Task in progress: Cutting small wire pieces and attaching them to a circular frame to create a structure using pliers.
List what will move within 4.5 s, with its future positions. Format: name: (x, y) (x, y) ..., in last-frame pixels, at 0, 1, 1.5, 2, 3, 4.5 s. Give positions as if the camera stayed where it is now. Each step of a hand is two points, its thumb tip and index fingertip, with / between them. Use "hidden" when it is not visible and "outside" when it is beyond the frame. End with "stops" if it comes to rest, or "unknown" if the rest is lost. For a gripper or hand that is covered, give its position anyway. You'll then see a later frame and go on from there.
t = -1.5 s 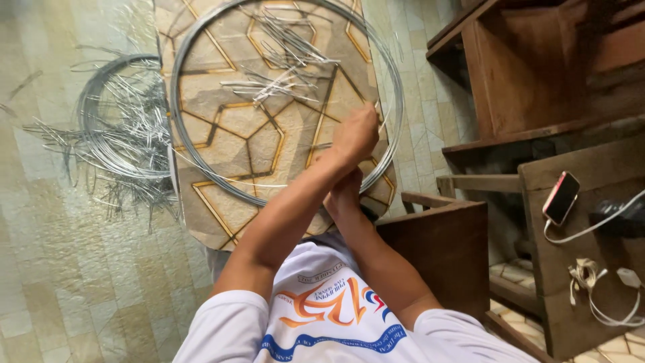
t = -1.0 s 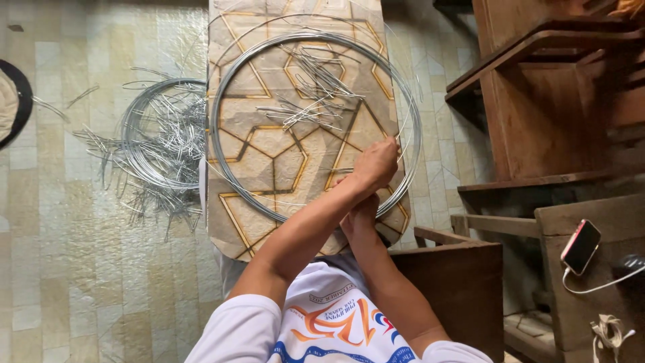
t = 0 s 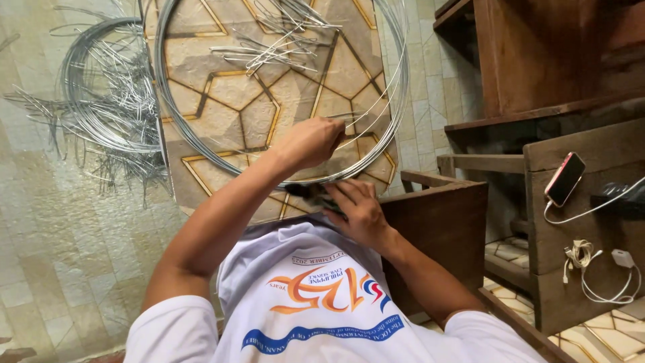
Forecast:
green-handled cutting pliers: (316, 195) (313, 215) (305, 208) (302, 202) (308, 201) (308, 201)
large coil of silver wire: (280, 73) (262, 71) (275, 65) (271, 69) stops
left hand: (337, 135)/(334, 139) (283, 187)/(281, 185) (257, 176)/(251, 168) (279, 143)/(275, 139) (271, 136)/(275, 135) (280, 143)/(270, 117)
right hand: (321, 214)/(326, 188) (320, 229)/(318, 204) (314, 219)/(311, 196) (306, 218)/(303, 188) (310, 144)/(307, 133) (303, 143)/(302, 139)

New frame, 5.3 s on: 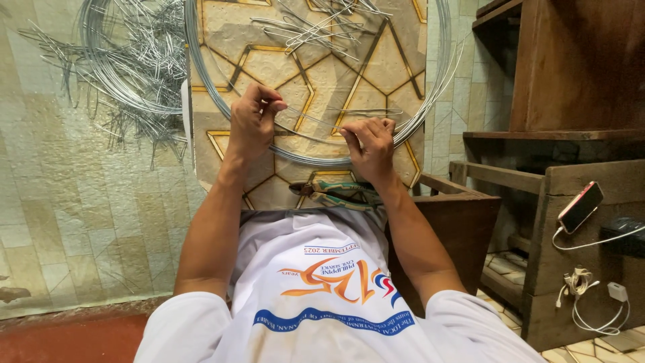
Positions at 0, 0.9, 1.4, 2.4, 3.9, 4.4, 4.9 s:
green-handled cutting pliers: (333, 192) (333, 192) (333, 192) (346, 196) (364, 164) stops
left hand: (286, 99)/(279, 99) (304, 126)/(301, 127) (300, 127)/(300, 124) (325, 129)/(324, 128) stops
right hand: (341, 130)/(341, 130) (342, 133)/(342, 134) (342, 132)/(343, 134) (350, 214)/(352, 201) (365, 177)/(365, 181) (358, 180)/(362, 171) (360, 189)/(359, 162)

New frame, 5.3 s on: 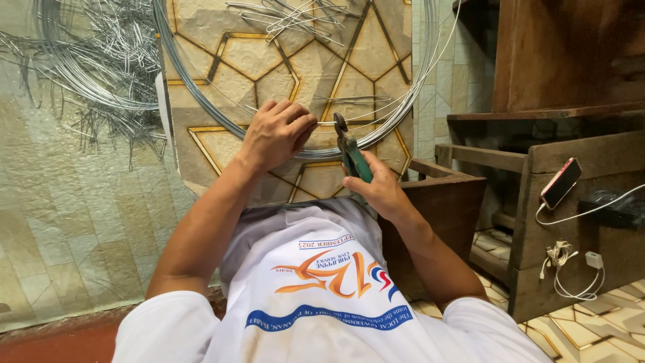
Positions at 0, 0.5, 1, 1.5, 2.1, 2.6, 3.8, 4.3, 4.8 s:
left hand: (313, 121)/(313, 123) (313, 119)/(311, 122) (313, 119)/(312, 123) (313, 119)/(310, 125) (312, 119)/(311, 124) (313, 117)/(309, 123) (318, 140)/(349, 131) (318, 141)/(347, 132) (321, 147)/(343, 134)
right hand: (340, 180)/(344, 155) (336, 185)/(347, 166) (348, 162)/(346, 168) (364, 140)/(341, 171) (335, 178)/(344, 175) (331, 178)/(344, 175) (329, 172)/(345, 184) (332, 171)/(345, 182) (339, 168)/(347, 171)

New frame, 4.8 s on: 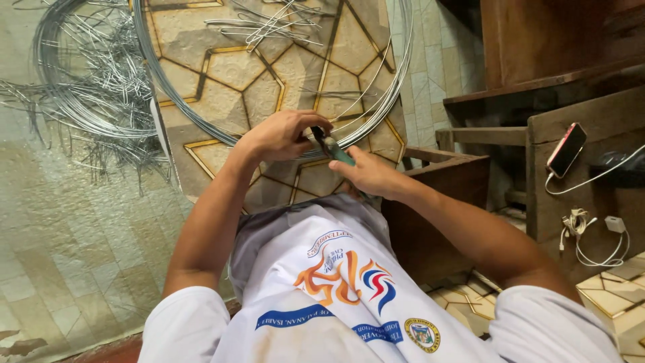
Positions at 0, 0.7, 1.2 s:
green-handled cutting pliers: (336, 152) (341, 178) (340, 176)
right hand: (331, 165)/(341, 168) (347, 192)/(340, 167) (338, 128)/(333, 123)

